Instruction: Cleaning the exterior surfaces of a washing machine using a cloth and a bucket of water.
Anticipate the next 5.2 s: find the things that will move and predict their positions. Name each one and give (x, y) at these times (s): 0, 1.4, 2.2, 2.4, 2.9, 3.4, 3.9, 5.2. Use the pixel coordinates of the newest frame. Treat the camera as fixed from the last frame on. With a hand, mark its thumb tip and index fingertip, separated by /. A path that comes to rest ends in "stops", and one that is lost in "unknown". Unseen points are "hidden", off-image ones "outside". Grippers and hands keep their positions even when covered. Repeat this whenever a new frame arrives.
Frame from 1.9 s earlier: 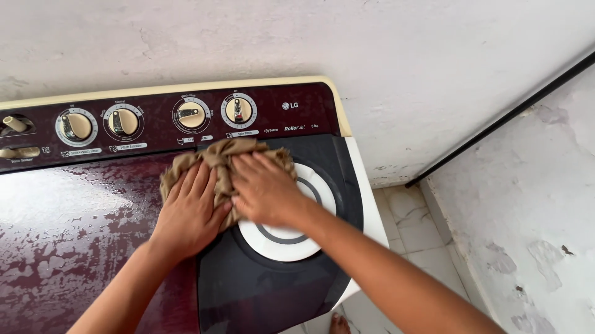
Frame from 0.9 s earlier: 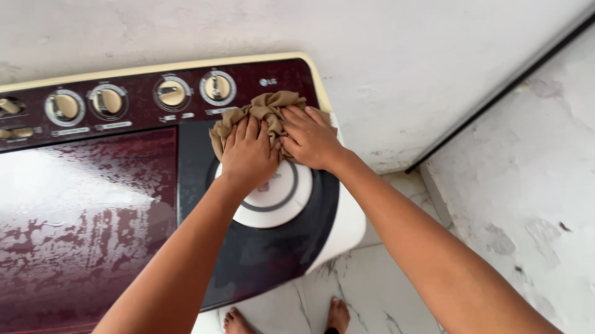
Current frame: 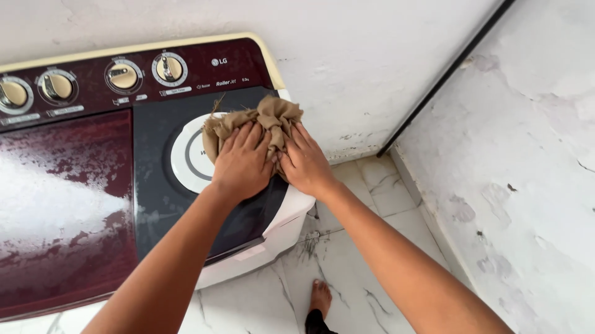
brown cleaning cloth: (260, 133) (176, 231) (156, 179) (152, 164) (143, 127) (142, 119) (170, 118) (266, 134)
left hand: (274, 155)/(268, 131) (169, 271)/(158, 231) (155, 205)/(149, 169) (152, 187)/(146, 153) (142, 150)/(137, 120) (143, 145)/(135, 115) (186, 141)/(160, 119) (284, 165)/(275, 135)
right hand: (281, 153)/(283, 132) (181, 275)/(186, 234) (150, 214)/(163, 186) (146, 194)/(160, 168) (137, 151)/(150, 130) (141, 146)/(149, 122) (185, 142)/(181, 119) (290, 167)/(289, 143)

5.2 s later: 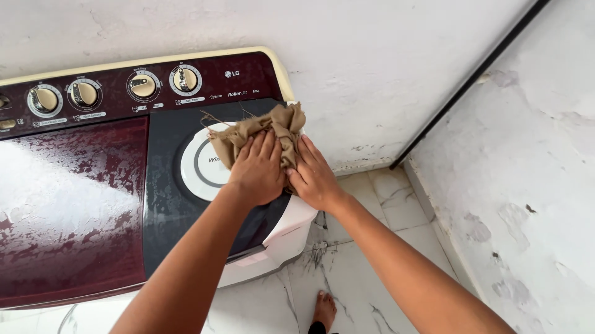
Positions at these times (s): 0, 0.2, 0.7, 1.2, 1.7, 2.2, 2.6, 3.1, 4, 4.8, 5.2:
brown cleaning cloth: (268, 137) (269, 150) (260, 187) (203, 217) (183, 205) (175, 182) (171, 159) (165, 132) (202, 119) (260, 123) (269, 132)
left hand: (284, 168)/(277, 138) (283, 184)/(279, 151) (258, 225)/(260, 186) (195, 257)/(193, 215) (181, 234)/(174, 198) (177, 208)/(168, 173) (174, 184)/(166, 151) (166, 154)/(162, 128) (212, 139)/(196, 116) (272, 144)/(261, 120) (281, 160)/(271, 133)
right hand: (290, 170)/(290, 147) (290, 187)/(291, 160) (263, 228)/(273, 194) (197, 261)/(205, 220) (175, 243)/(185, 205) (166, 210)/(181, 180) (162, 185)/(177, 158) (160, 155)/(174, 133) (206, 136)/(207, 116) (273, 141)/(273, 121) (283, 158)/(284, 133)

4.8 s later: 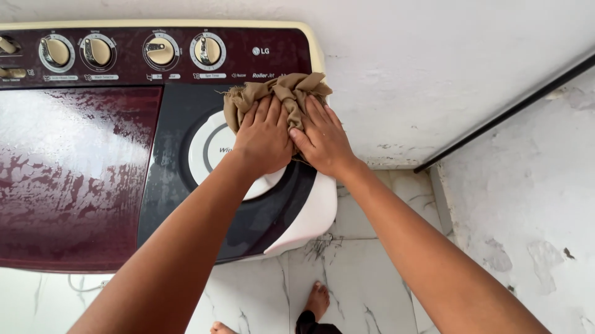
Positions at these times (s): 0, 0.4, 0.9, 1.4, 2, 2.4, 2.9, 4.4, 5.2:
brown cleaning cloth: (282, 105) (290, 118) (275, 142) (233, 148) (215, 122) (245, 89) (288, 92) (255, 222) (187, 192)
left hand: (291, 132)/(283, 101) (297, 154)/(292, 119) (269, 176)/(265, 138) (236, 189)/(221, 149) (223, 151)/(201, 117) (258, 108)/(231, 75) (304, 122)/(296, 83) (234, 255)/(252, 212) (174, 221)/(185, 175)
right hand: (292, 129)/(297, 104) (300, 152)/(307, 121) (269, 177)/(285, 146) (231, 178)/(246, 137) (214, 145)/(221, 124) (255, 103)/(259, 89) (309, 110)/(309, 93) (243, 249)/(257, 221) (157, 219)/(185, 189)

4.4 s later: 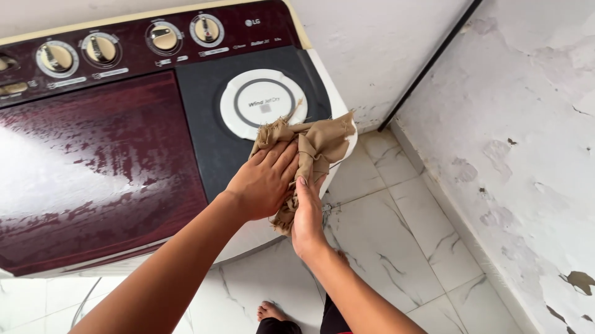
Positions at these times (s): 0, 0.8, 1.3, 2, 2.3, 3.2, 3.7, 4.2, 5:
brown cleaning cloth: (303, 158) (240, 148) (219, 114) (196, 82) (191, 84) (43, 127) (18, 187) (74, 198) (116, 134)
left hand: (293, 191)/(298, 150) (233, 177)/(232, 137) (215, 148)/(210, 109) (198, 114)/(185, 79) (194, 121)/(177, 85) (57, 174)/(37, 133) (39, 234)/(10, 199) (107, 231)/(80, 194) (127, 153)/(117, 117)
right hand: (303, 178)/(300, 163) (224, 173)/(236, 147) (203, 140)/(217, 115) (186, 104)/(194, 81) (178, 111)/(189, 90) (18, 167)/(42, 130) (6, 243)/(26, 195) (95, 232)/(103, 196) (133, 143)/(148, 117)

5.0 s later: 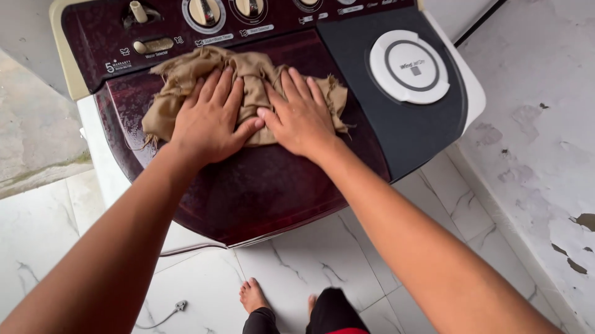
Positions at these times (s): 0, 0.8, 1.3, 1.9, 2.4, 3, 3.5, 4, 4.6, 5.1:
brown cleaning cloth: (240, 97) (237, 69) (313, 59) (368, 60) (388, 76) (348, 108) (246, 107) (150, 98) (170, 151) (266, 157)
left hand: (261, 120)/(238, 78) (278, 79)/(238, 52) (355, 66)/(325, 40) (403, 78)/(381, 51) (411, 109)/(400, 78) (347, 155)/(343, 114) (244, 146)/(231, 101) (159, 136)/(120, 98) (212, 200)/(166, 170) (307, 191)/(273, 162)
right hand: (262, 109)/(268, 81) (273, 75)/(262, 57) (348, 60)/(335, 40) (398, 69)/(391, 48) (412, 98)/(416, 78) (350, 142)/(362, 118) (245, 135)/(253, 113) (157, 121)/(158, 84) (205, 188)/(187, 154) (309, 184)/(294, 153)

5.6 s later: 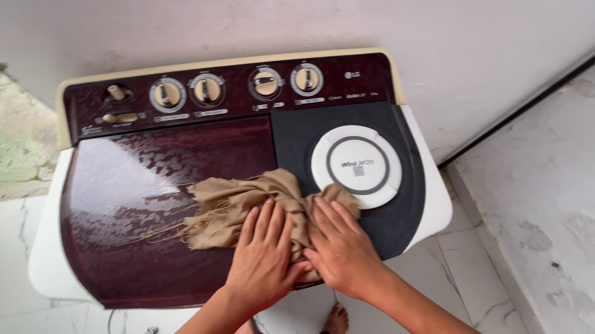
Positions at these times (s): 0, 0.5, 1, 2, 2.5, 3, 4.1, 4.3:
brown cleaning cloth: (274, 215) (360, 188) (360, 142) (113, 111) (109, 120) (135, 113) (293, 73) (313, 73)
left hand: (306, 262)/(286, 214) (387, 237)/(383, 184) (397, 167)/(389, 134) (50, 108)/(27, 58) (86, 102)/(80, 73) (145, 85)/(144, 73) (334, 67)/(325, 49) (355, 69)/(344, 43)
right hand: (305, 254)/(307, 220) (389, 225)/(397, 202) (395, 158)/(401, 150) (90, 101)/(82, 83) (89, 95)/(83, 73) (146, 79)/(153, 73) (337, 58)/(332, 45) (353, 59)/(348, 45)

